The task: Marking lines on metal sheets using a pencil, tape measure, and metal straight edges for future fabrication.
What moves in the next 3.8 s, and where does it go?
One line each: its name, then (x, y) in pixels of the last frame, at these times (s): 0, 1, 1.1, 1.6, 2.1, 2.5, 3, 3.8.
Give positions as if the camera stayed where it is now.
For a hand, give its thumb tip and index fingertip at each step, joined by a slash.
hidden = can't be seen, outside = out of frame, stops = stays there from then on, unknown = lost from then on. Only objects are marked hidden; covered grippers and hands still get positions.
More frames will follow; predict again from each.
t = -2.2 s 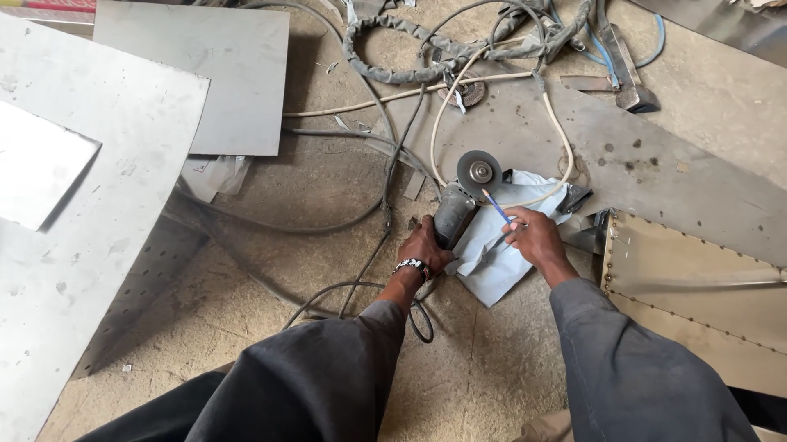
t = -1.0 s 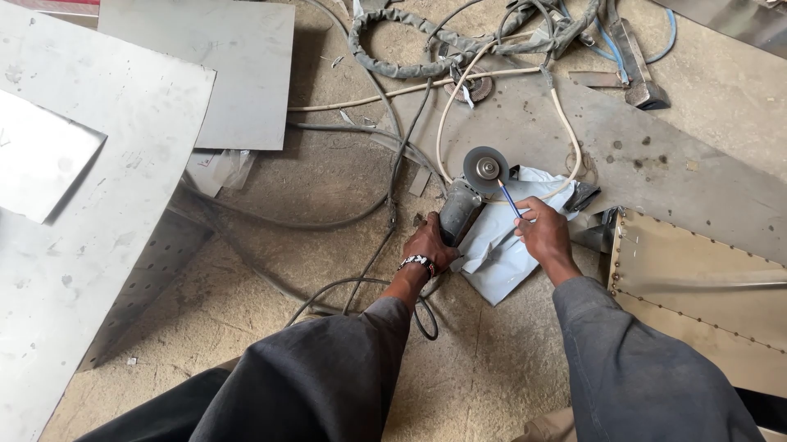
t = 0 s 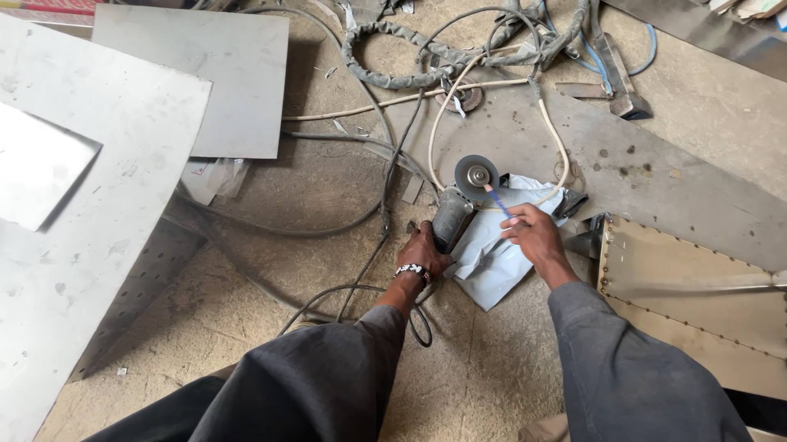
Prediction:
blue pencil with red end: (499, 204) (491, 234) (463, 243) (447, 241) (450, 243) (452, 244) (396, 241) (422, 232)
L-shaped metal piece: (38, 162) (38, 162) (38, 162) (38, 162) (38, 162) (38, 162) (38, 162) outside
left hand: (446, 261)/(430, 231) (455, 249)/(428, 231) (452, 240)/(431, 230) (462, 236)/(441, 232) (462, 236)/(442, 233) (453, 247)/(430, 235) (338, 198)/(329, 188) outside
right hand: (514, 223)/(505, 215) (486, 260)/(489, 257) (450, 279)/(461, 272) (433, 285)/(448, 268) (435, 293)/(452, 266) (454, 277)/(458, 275) (409, 272)/(415, 271) (423, 254)/(428, 260)

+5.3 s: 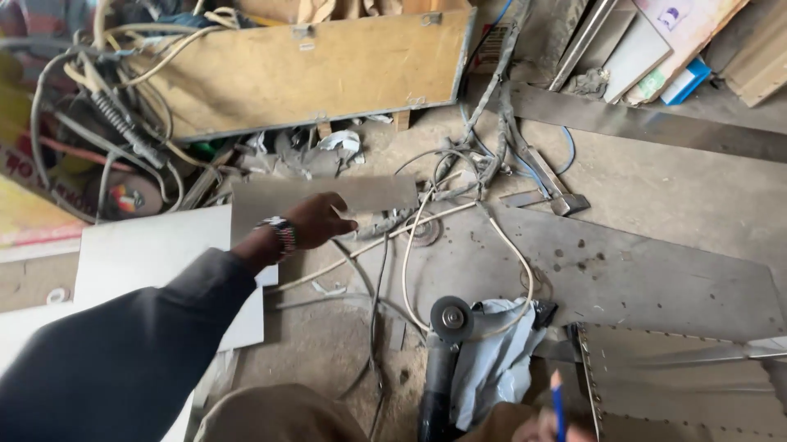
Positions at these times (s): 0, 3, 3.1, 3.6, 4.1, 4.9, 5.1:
blue pencil with red end: hidden (738, 187) (729, 208) (725, 194) (708, 216) (742, 394) outside
L-shaped metal piece: (289, 199) (308, 216) stops
long tapered metal strip: (664, 129) (720, 155) (733, 159) (698, 166) (639, 191) (599, 330) (669, 368)
left hand: (360, 224)/(350, 209) (459, 293)/(436, 226) (461, 287)/(437, 222) (467, 254)/(443, 213) (466, 179)/(466, 184) (468, 218)/(438, 231) (456, 265)/(494, 306)

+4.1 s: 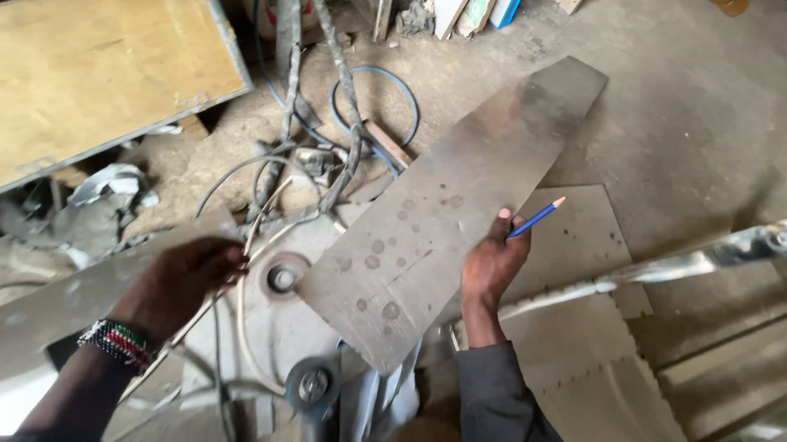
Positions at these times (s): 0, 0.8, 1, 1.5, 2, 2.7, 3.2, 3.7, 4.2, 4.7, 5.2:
blue pencil with red end: (531, 221) outside hidden hidden hidden hidden outside outside outside outside outside
long tapered metal strip: (455, 209) outside outside hidden hidden hidden hidden outside outside outside outside
left hand: (236, 259)/(247, 256) (188, 403)/(183, 393) outside unknown
right hand: (512, 213)/(502, 235) outside outside unknown

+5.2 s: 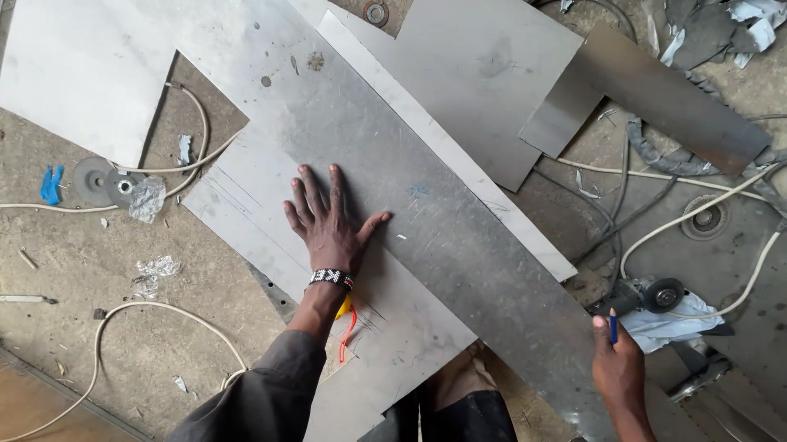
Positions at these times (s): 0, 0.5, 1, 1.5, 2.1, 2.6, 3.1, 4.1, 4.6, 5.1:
blue pencil with red end: (614, 329) (642, 315) (553, 214) (547, 221) (524, 209) (571, 267) (592, 272) (516, 252) (472, 216) (468, 220)
long tapered metal strip: (418, 209) (416, 211) (411, 210) (403, 207) (392, 210) (408, 209) (401, 209) stops
left hand: (390, 214)/(331, 167) (389, 215)/(329, 167) (389, 216)/(331, 166) (385, 218)/(326, 170) (381, 217)/(321, 171) (380, 215)/(325, 169) (368, 207)/(325, 169) (384, 219)/(324, 168) stops
right hand: (599, 318)/(609, 311) (590, 280)/(576, 277) (530, 233)/(518, 235) (546, 230)/(536, 215) (505, 211)/(502, 200) (538, 268)/(551, 263) (566, 266)/(580, 259) (513, 245)/(502, 242) (468, 216)/(458, 208) (456, 205)/(448, 203)

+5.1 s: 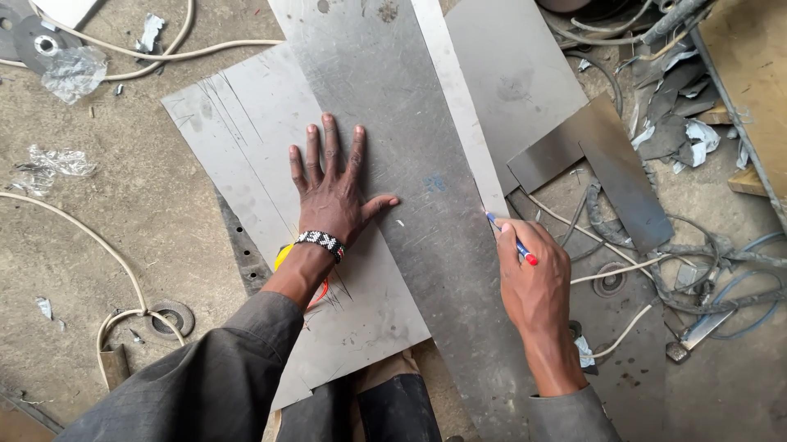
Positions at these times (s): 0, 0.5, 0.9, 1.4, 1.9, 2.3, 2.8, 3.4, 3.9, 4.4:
blue pencil with red end: (509, 236) (493, 190) (490, 169) (458, 55) outside (452, 56) (468, 104) (581, 295) (544, 330) (550, 325)
long tapered metal strip: (421, 198) (421, 199) (422, 195) (419, 196) (416, 192) (416, 195) (417, 197) (424, 199) (432, 199) (438, 196)
left hand: (401, 202)/(360, 130) (401, 203)/(360, 129) (403, 202)/(362, 130) (402, 203)/(363, 131) (402, 202)/(364, 130) (400, 200)/(363, 129) (398, 202)/(361, 130) (404, 203)/(362, 132) (411, 201)/(372, 128) (413, 199)/(378, 128)
right hand: (506, 219)/(492, 213) (490, 183)/(477, 173) (484, 171)/(475, 164) (452, 50)/(446, 36) outside (436, 48)/(439, 71) (457, 89)/(460, 113) (564, 286)/(563, 280) (524, 306)/(520, 319) (531, 305)/(531, 306)

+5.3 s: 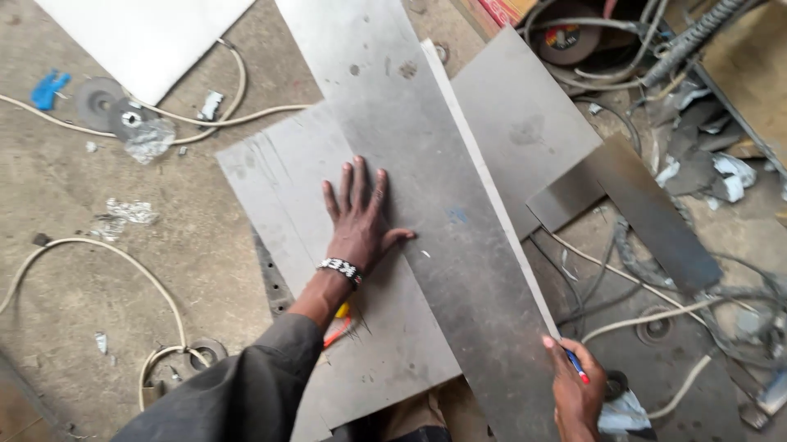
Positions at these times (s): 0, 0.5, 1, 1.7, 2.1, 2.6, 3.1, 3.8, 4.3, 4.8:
blue pencil with red end: (574, 363) (578, 364) (577, 364) (578, 364) (576, 362) (577, 364) (586, 361) (556, 300) (553, 296) (525, 262)
right hand: (548, 338)/(553, 343) (548, 337)/(555, 350) (545, 337)/(554, 348) (546, 337)/(555, 350) (548, 337)/(555, 342) (547, 341)/(555, 340) (575, 343)/(575, 342) (549, 288)/(536, 283) (546, 281)/(531, 286) (516, 248)/(506, 247)

